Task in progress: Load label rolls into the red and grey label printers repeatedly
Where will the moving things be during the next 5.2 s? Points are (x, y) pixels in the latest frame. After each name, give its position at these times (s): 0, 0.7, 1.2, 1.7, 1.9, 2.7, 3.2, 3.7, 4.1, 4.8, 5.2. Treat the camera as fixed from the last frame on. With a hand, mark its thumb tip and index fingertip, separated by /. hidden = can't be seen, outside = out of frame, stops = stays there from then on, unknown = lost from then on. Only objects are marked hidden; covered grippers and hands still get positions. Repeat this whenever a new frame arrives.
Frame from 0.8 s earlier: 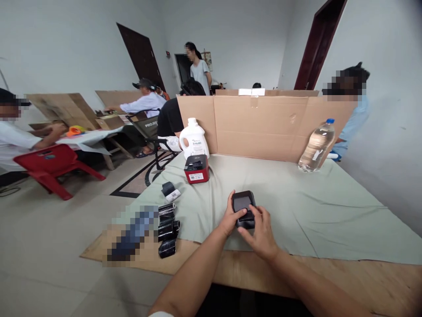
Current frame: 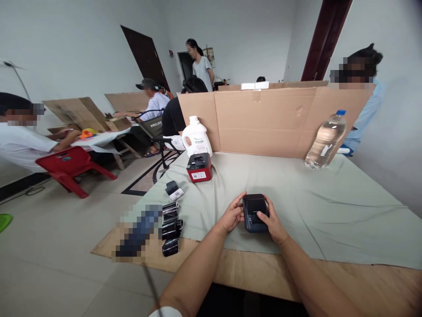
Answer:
dark grey label printer: (255, 213) (258, 219) stops
white label roll with black tail: hidden (258, 212) (258, 212) (259, 213) (251, 204) (197, 229) stops
glossy black label roll: (171, 235) (171, 235) (171, 235) (171, 235) (171, 235) (171, 235) (171, 236) (198, 257) (258, 220) (257, 218) hidden
left hand: (245, 210)/(246, 192) (248, 214)/(251, 199) (246, 211)/(251, 204) (254, 213)/(257, 210) (246, 204)/(248, 202) (166, 212)/(177, 200) (172, 218)/(180, 216) (204, 246)/(213, 235) (262, 219)/(268, 211) (244, 199)/(244, 192) (246, 202)/(244, 192)
right hand: (258, 211)/(263, 196) (271, 201)/(269, 209) (268, 205)/(266, 210) (269, 205)/(266, 209) (269, 206)/(267, 209) (268, 206)/(267, 209) (268, 206)/(267, 209) (268, 205)/(266, 210) (268, 206)/(266, 210) (272, 201)/(266, 200) (273, 201)/(269, 200)

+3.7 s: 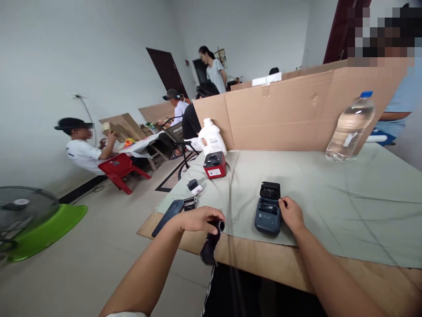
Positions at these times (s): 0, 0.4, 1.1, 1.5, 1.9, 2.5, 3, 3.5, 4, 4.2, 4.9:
dark grey label printer: (268, 215) (269, 216) (268, 214) (268, 214) (268, 216) (267, 211) (305, 180) (341, 172) (346, 176) stops
glossy black label roll: (212, 240) (269, 213) (268, 212) hidden hidden hidden hidden hidden hidden hidden hidden
left hand: (217, 232)/(225, 223) (273, 211)/(279, 204) (254, 193)/(255, 187) (256, 196)/(255, 186) (265, 204)/(268, 195) (249, 190)/(258, 193) (270, 215)/(273, 205) (270, 217)/(274, 205) (262, 200)/(262, 191) (232, 162)/(226, 154) (229, 166)/(216, 160)
right hand: (280, 199)/(278, 204) (280, 200)/(278, 204) (284, 195)/(278, 194) (284, 194)/(280, 194) (269, 207)/(270, 197) (251, 221)/(261, 200) (300, 190)/(306, 174) (331, 176)/(341, 169) (279, 208)/(278, 201) stops

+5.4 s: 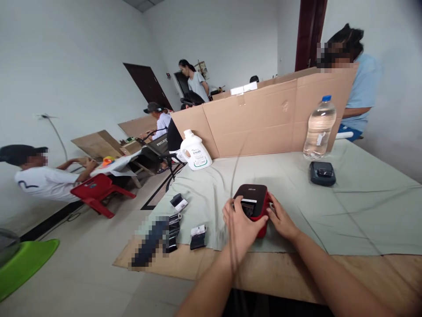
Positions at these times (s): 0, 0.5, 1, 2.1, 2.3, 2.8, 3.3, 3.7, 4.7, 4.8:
red and black label printer: (252, 207) (254, 215) stops
glossy black label roll: (174, 226) (174, 226) (174, 226) (174, 226) (174, 226) (172, 229) (171, 232) (179, 230) (255, 215) (254, 216)
glossy black label roll: hidden hidden hidden (255, 211) (255, 210) (205, 217) (178, 208) stops
left hand: (262, 216)/(241, 196) (238, 223)/(230, 208) (237, 219)/(241, 193) (254, 212)/(260, 209) (254, 212)/(259, 207) (207, 211)/(212, 202) (175, 222)/(182, 212) (176, 223)/(181, 215) (260, 212)/(261, 206) (260, 206)/(262, 202)
right hand: (268, 208)/(268, 193) (269, 214)/(266, 196) (255, 237)/(254, 225) (275, 206)/(272, 198) stops

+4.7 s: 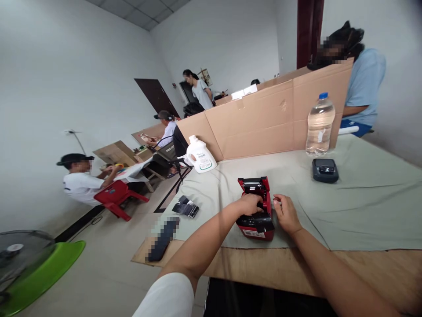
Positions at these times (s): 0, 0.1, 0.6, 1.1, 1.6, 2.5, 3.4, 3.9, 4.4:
red and black label printer: (256, 214) (256, 214) (254, 212) (254, 214) (254, 213) (257, 215) (212, 173) stops
left hand: (262, 210)/(263, 205) (261, 204)/(263, 201) (243, 184)/(246, 177) (236, 200)/(245, 192) (236, 216)/(247, 209) (238, 224)/(242, 207) (202, 171)/(205, 173) (243, 197)/(246, 198) (247, 200)/(250, 204)
right hand: (275, 201)/(273, 197) (275, 201)/(272, 197) (270, 209)/(270, 202) (264, 221)/(262, 209) (263, 221)/(257, 208) (273, 205)/(268, 197) (260, 217)/(258, 214) (261, 216)/(259, 219) (308, 172)/(321, 163)

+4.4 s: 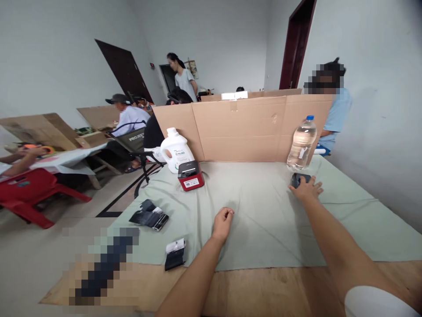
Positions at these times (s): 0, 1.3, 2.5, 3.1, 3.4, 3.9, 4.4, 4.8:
dark grey label printer: (301, 180) (247, 224) (246, 228) (247, 235) (247, 235) (249, 237) (248, 234) (248, 233)
glossy black label roll: hidden hidden (247, 234) (247, 234) (247, 234) (249, 234) (192, 253) (141, 267)
left hand: (232, 211)/(234, 215) (235, 220)/(236, 203) (236, 221)/(238, 208) (236, 219)/(239, 220) (239, 220)/(243, 220) (250, 228)/(249, 223) (200, 243)/(204, 233) (150, 257)/(154, 244)
right hand: (290, 185)/(301, 178) (250, 218)/(253, 205) (255, 215)/(251, 206) (253, 214)/(254, 221) (255, 212)/(255, 221) (256, 212)/(258, 221) (255, 213)/(256, 221) (254, 214)/(254, 218)

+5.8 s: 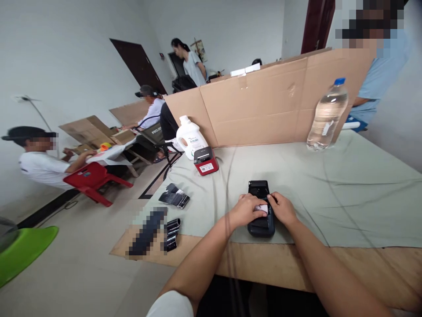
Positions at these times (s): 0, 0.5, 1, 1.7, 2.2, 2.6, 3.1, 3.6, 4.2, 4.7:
dark grey label printer: (261, 216) (260, 215) (260, 216) (259, 217) (259, 211) (255, 201) (264, 187) (325, 162) stops
left hand: (266, 214)/(268, 206) (264, 211)/(261, 205) (263, 216)/(258, 191) (263, 224)/(257, 188) (259, 217)/(254, 187) (255, 203)/(247, 187) (250, 191)/(248, 191) (255, 198)/(252, 199) (243, 180)/(241, 178) (216, 158)/(205, 157)
right hand: (268, 195)/(267, 200) (269, 194)/(266, 197) (272, 190)/(265, 196) (259, 213)/(260, 197) (259, 209)/(261, 196) (256, 206)/(264, 187) (262, 199)/(277, 179) (317, 168)/(346, 160) (262, 196)/(266, 187) (263, 196)/(265, 189)

